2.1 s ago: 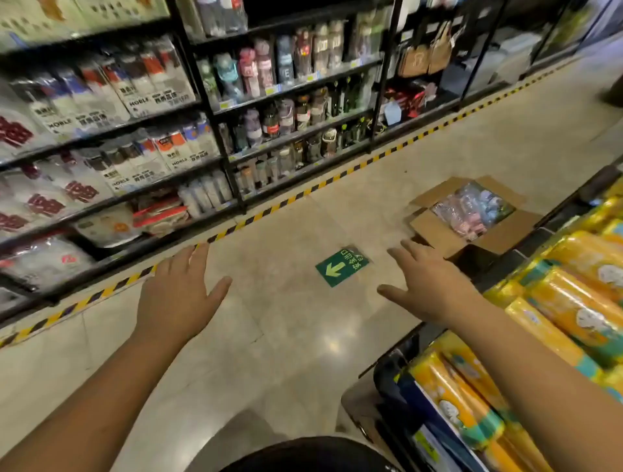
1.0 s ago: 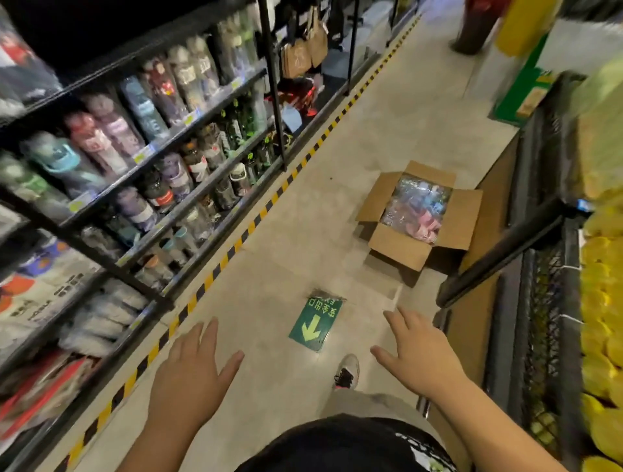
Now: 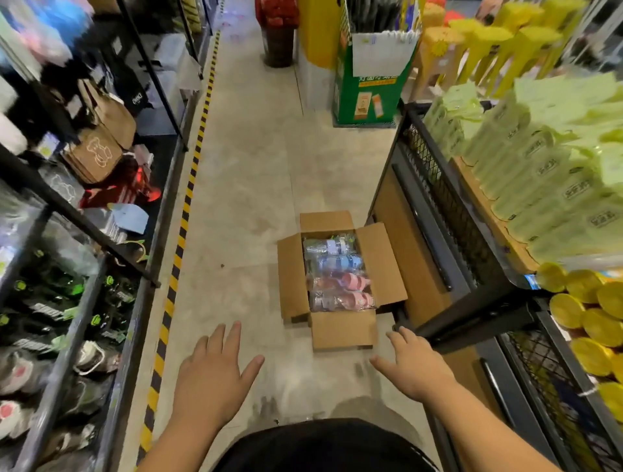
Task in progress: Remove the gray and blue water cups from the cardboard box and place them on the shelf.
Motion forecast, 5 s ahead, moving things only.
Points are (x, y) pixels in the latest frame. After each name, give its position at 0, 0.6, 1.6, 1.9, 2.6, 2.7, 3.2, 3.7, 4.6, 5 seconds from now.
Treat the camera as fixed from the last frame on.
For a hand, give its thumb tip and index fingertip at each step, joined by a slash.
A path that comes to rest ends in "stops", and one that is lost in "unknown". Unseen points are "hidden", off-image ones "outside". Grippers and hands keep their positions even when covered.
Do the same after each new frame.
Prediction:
lavender-gray water bottle with bear sticker: (331, 248) (331, 248) (331, 248) (331, 248) (331, 248) (331, 248) (327, 253) (324, 237) (319, 208) (333, 141)
blue water bottle with spout lid: (336, 265) (336, 265) (336, 265) (336, 265) (336, 265) (336, 265) (336, 265) (336, 265) (336, 245) (355, 164)
left hand: (258, 354)/(237, 315) (312, 212)/(298, 199) (322, 149)/(327, 143) (318, 164)/(328, 157) (319, 181)/(322, 176) (319, 188)/(324, 182) (321, 252)/(332, 239) (324, 231)/(325, 237) (323, 198)/(323, 209) (326, 119)/(339, 133)
right hand: (371, 352)/(389, 325) (385, 256)/(399, 256) (351, 203)/(369, 218) (353, 217)/(372, 233) (342, 228)/(362, 240) (339, 232)/(356, 244) (337, 255)/(352, 262) (335, 252)/(352, 262) (328, 236)/(341, 246) (342, 154)/(366, 161)

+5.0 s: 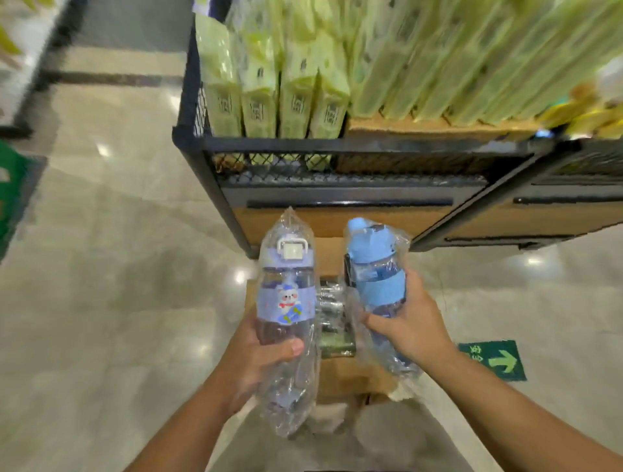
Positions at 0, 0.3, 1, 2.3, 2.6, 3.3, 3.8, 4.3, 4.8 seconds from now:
lavender-gray water bottle with bear sticker: (287, 326) (448, 318) hidden hidden hidden hidden hidden hidden hidden
blue water bottle with spout lid: (382, 295) (591, 374) hidden hidden hidden hidden hidden hidden hidden
left hand: (304, 359)/(297, 316) (499, 432)/(439, 270) unknown
right hand: (363, 318)/(387, 274) (527, 385)/outside unknown

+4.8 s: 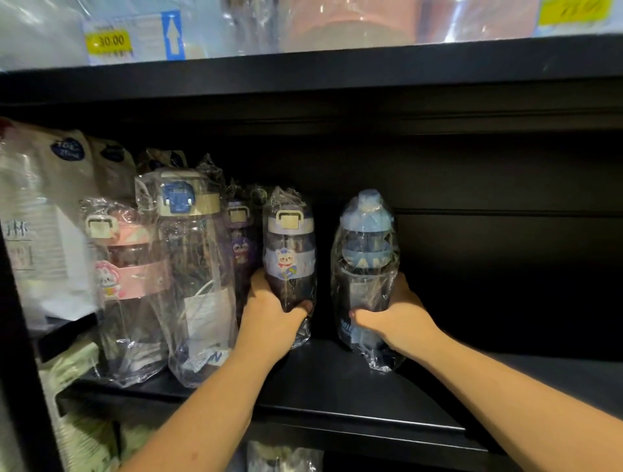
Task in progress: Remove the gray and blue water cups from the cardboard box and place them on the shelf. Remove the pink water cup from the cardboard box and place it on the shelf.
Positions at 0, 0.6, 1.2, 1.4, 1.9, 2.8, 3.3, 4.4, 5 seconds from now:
blue water bottle with spout lid: (367, 277) (365, 278) (365, 278) (365, 275) (372, 276) (335, 326) hidden hidden hidden
left hand: (309, 303)/(266, 273) (310, 313)/(263, 271) (325, 338)/(264, 278) (362, 406)/(317, 324) (350, 456)/(311, 402) outside unknown
right hand: (349, 315)/(376, 279) (340, 324)/(363, 319) (342, 323)/(365, 335) (339, 321)/(356, 327) (335, 328)/(358, 327) outside unknown

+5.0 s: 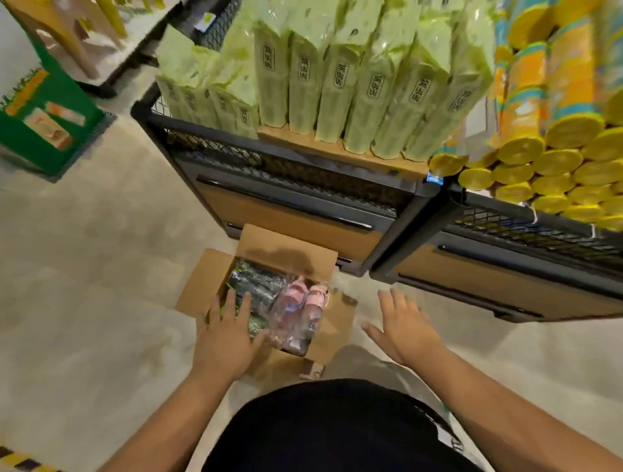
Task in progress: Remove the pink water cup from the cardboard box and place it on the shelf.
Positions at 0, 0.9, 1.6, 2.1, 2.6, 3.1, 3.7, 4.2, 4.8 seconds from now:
pink water bottle with spout lid and blue strap: (288, 309) (288, 309) (292, 303) (259, 304) (241, 292) (170, 260) (184, 248) (29, 447) hidden
pink water bottle with bunny sticker: (309, 317) (309, 317) (312, 308) (303, 305) (298, 290) (238, 243) (286, 208) (156, 274) hidden
left hand: (268, 325)/(246, 291) (281, 304)/(270, 294) (299, 314)/(286, 305) (263, 310)/(261, 309) (248, 304)/(245, 295) (172, 292)/(177, 259) (222, 280)/(175, 241) (115, 452)/outside unknown
right hand: (362, 321)/(381, 295) (324, 308)/(338, 293) (307, 310)/(321, 304) (290, 304)/(312, 305) (287, 298)/(303, 286) (231, 271)/(257, 228) (275, 238)/(294, 183) (166, 339)/(148, 221) unknown

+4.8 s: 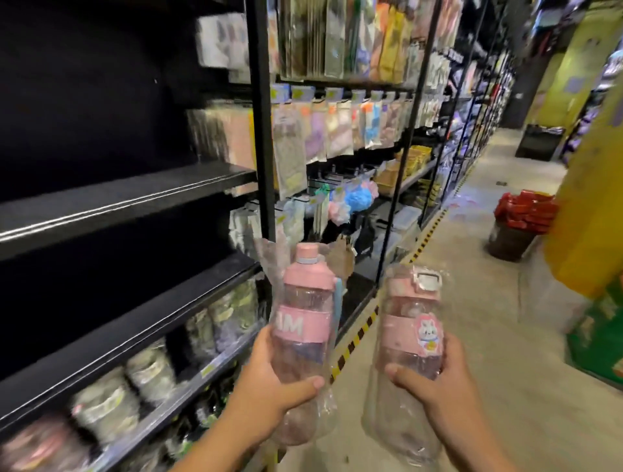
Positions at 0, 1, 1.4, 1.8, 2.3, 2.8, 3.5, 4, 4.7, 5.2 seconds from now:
pink water bottle with spout lid and blue strap: (303, 343) outside outside outside outside outside outside outside stops
pink water bottle with bunny sticker: (412, 358) (90, 203) outside outside outside outside outside outside outside outside
left hand: (329, 387)/(296, 325) (13, 266)/outside outside outside outside outside outside outside outside outside
right hand: (383, 380)/(415, 331) (44, 228)/(82, 167) outside outside outside outside outside outside outside (56, 395)/(95, 315)

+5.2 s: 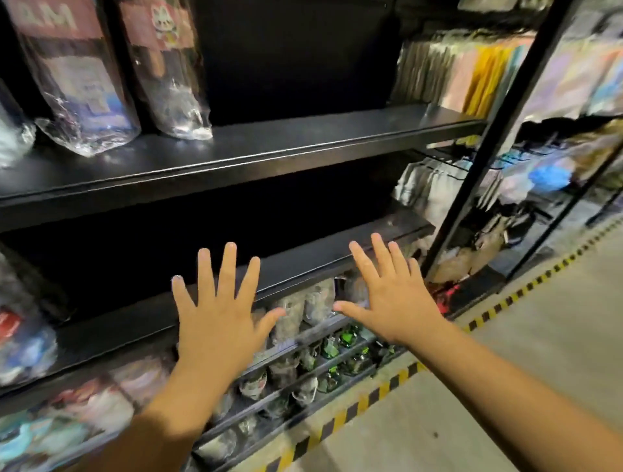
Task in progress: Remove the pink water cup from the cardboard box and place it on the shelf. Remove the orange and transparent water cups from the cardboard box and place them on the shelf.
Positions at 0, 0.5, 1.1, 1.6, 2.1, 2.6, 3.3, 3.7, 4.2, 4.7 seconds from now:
left hand: (278, 312)/(248, 263) (477, 448)/(440, 395) outside outside outside outside outside outside outside outside
right hand: (337, 301)/(355, 240) outside/(569, 441) outside unknown

